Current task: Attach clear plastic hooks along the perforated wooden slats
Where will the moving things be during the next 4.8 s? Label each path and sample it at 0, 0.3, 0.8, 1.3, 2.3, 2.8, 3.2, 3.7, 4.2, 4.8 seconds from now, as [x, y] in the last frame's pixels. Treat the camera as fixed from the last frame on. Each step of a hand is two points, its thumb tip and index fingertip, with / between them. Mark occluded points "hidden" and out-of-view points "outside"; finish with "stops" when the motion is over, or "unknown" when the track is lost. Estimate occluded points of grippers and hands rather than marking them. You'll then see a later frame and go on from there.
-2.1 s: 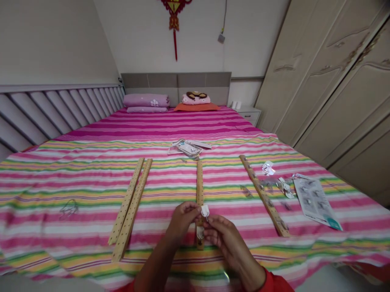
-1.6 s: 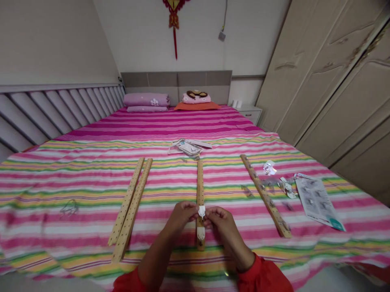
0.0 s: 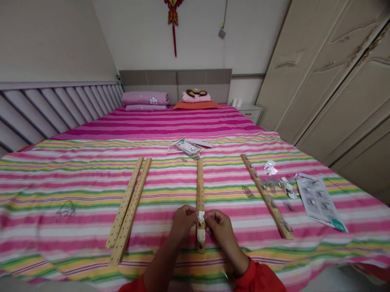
clear plastic film piece: [247, 191] [247, 191] [247, 191] [247, 191] [261, 195] [259, 195] [245, 194] [231, 193] [227, 196] [247, 189]
clear plastic film piece: hidden hidden hidden hidden [265, 195] [267, 195] [273, 188] [258, 197] [254, 199] [257, 198]
left hand: [199, 213]/[197, 214] [199, 213]/[197, 214] [200, 209]/[195, 214] [195, 210]/[193, 213] [207, 200]/[202, 200] [265, 202]/[265, 208] [250, 200]/[250, 203] [232, 199]/[238, 202] [230, 200]/[233, 204] [251, 191]/[253, 194]
right hand: [203, 213]/[206, 219] [203, 214]/[206, 219] [206, 212]/[208, 218] [265, 206]/[266, 210] [273, 193]/[270, 197] [275, 193]/[272, 198] [285, 189]/[280, 195] [261, 200]/[257, 205] [252, 202]/[254, 206] [314, 200]/[308, 200]

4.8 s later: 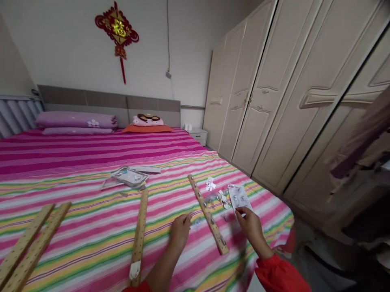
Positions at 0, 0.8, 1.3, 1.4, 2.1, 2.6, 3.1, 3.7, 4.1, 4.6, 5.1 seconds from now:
white adhesive hook: hidden [226, 202] [195, 213] [190, 215] [176, 222] [174, 218] [177, 226] [178, 226] [178, 226] [177, 228] [176, 237]
white adhesive hook: hidden [227, 203] [196, 221] [192, 226] [178, 227] [179, 221] [178, 232] [181, 230] [181, 229] [181, 231] [182, 241]
left hand: [193, 216]/[194, 218] [191, 231]/[189, 229] [192, 223]/[191, 219] [191, 222]/[190, 221] [171, 219]/[171, 226] [169, 212]/[167, 219] [176, 218]/[172, 226] [181, 228]/[172, 235] [179, 232]/[171, 236] [181, 233]/[171, 236] [180, 243]/[169, 244]
right hand: [237, 210]/[235, 210] [231, 202]/[230, 205] [203, 218]/[199, 221] [198, 220]/[194, 225] [185, 234]/[177, 233] [195, 224]/[190, 227] [184, 222]/[183, 226] [183, 225]/[184, 222] [184, 225]/[184, 223] [183, 225]/[184, 224] [183, 232]/[182, 235]

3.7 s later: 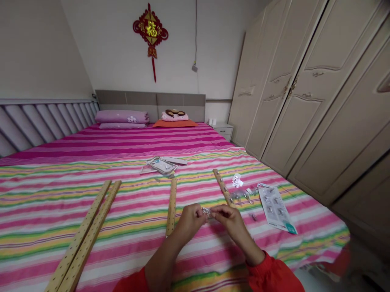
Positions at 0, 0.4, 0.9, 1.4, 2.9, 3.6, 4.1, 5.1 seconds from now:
white adhesive hook: [206, 213] [206, 213] [205, 214] [205, 222] [205, 225] [205, 223] [203, 224] [184, 232]
white adhesive hook: [209, 217] [209, 216] [209, 218] [210, 227] [212, 236] [213, 236] [212, 240] [204, 235]
left hand: [209, 215]/[201, 219] [207, 218]/[200, 220] [210, 219]/[200, 221] [210, 228]/[199, 227] [212, 233]/[200, 232] [208, 222]/[199, 229] [207, 225]/[198, 231] [182, 235]/[177, 237]
right hand: [211, 213]/[212, 211] [212, 213]/[212, 211] [211, 213]/[211, 212] [211, 219]/[210, 221] [211, 220]/[212, 226] [209, 221]/[211, 228] [207, 224]/[208, 228] [203, 221]/[202, 220]

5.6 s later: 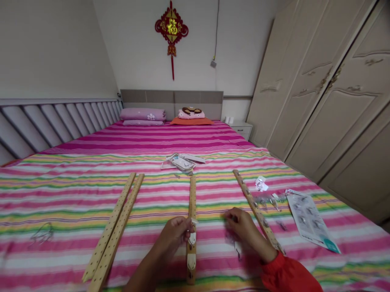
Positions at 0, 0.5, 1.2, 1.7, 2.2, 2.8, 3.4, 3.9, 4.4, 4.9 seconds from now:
white adhesive hook: [193, 223] [194, 218] [195, 215] [193, 218] [193, 215] [191, 217] stops
left hand: [192, 216]/[191, 227] [197, 206]/[191, 218] [194, 214]/[194, 217] [194, 217]/[193, 224] [192, 216]/[190, 218] [197, 224]/[194, 223] [187, 222]/[191, 220] [186, 222]/[190, 219] stops
right hand: [228, 219]/[224, 218] [196, 220]/[193, 218] [199, 220]/[198, 207] [197, 219]/[198, 215] [200, 217]/[197, 214] [195, 213]/[196, 215] [193, 214]/[195, 215] [193, 213]/[195, 215] [193, 213]/[196, 214] [245, 209]/[246, 210]

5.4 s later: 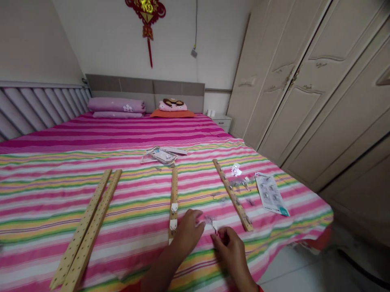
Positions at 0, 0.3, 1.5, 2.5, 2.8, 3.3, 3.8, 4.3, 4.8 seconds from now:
white adhesive hook: [214, 226] [215, 226] [214, 230] [209, 225] [205, 225] [202, 222] [203, 216] [203, 218] [210, 219]
clear plastic backing film: [208, 220] [210, 220] [208, 224] [201, 221] [197, 219] [197, 217] [197, 214] [198, 213] [204, 213]
left hand: [203, 222]/[203, 213] [207, 219]/[207, 222] [200, 210]/[205, 222] [205, 223]/[203, 229] [202, 222]/[199, 229] [201, 216]/[199, 225] [202, 216]/[199, 219] [202, 212]/[199, 219] [206, 219]/[203, 224]
right hand: [213, 233]/[219, 237] [216, 232]/[219, 239] [217, 238]/[211, 226] [211, 233]/[206, 225] [206, 231]/[203, 230] [203, 225]/[201, 228] [211, 216]/[210, 218] [226, 207]/[221, 211] [214, 228]/[208, 221]

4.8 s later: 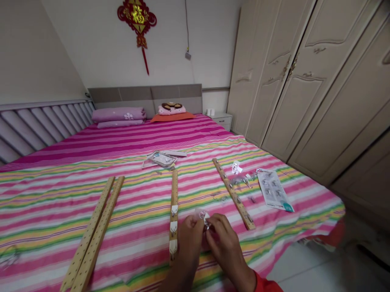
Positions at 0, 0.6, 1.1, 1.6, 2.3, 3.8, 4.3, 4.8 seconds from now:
white adhesive hook: [206, 219] [243, 208] [250, 212] [241, 210] [242, 213] [174, 197] [170, 197] [173, 190]
clear plastic backing film: [200, 213] [212, 210] [227, 211] [228, 209] hidden hidden hidden hidden
left hand: [203, 220]/[201, 225] [214, 212]/[210, 217] [226, 215]/[218, 214] [228, 211]/[224, 212] [228, 211]/[227, 211] [176, 207]/[172, 191] [168, 195]/[168, 194] [173, 187]/[173, 184]
right hand: [212, 228]/[205, 221] [249, 209]/[250, 209] [255, 211]/[256, 213] [245, 210]/[245, 212] [246, 211]/[244, 215] [177, 194]/[179, 195] [172, 194]/[173, 202] [173, 189]/[175, 191]

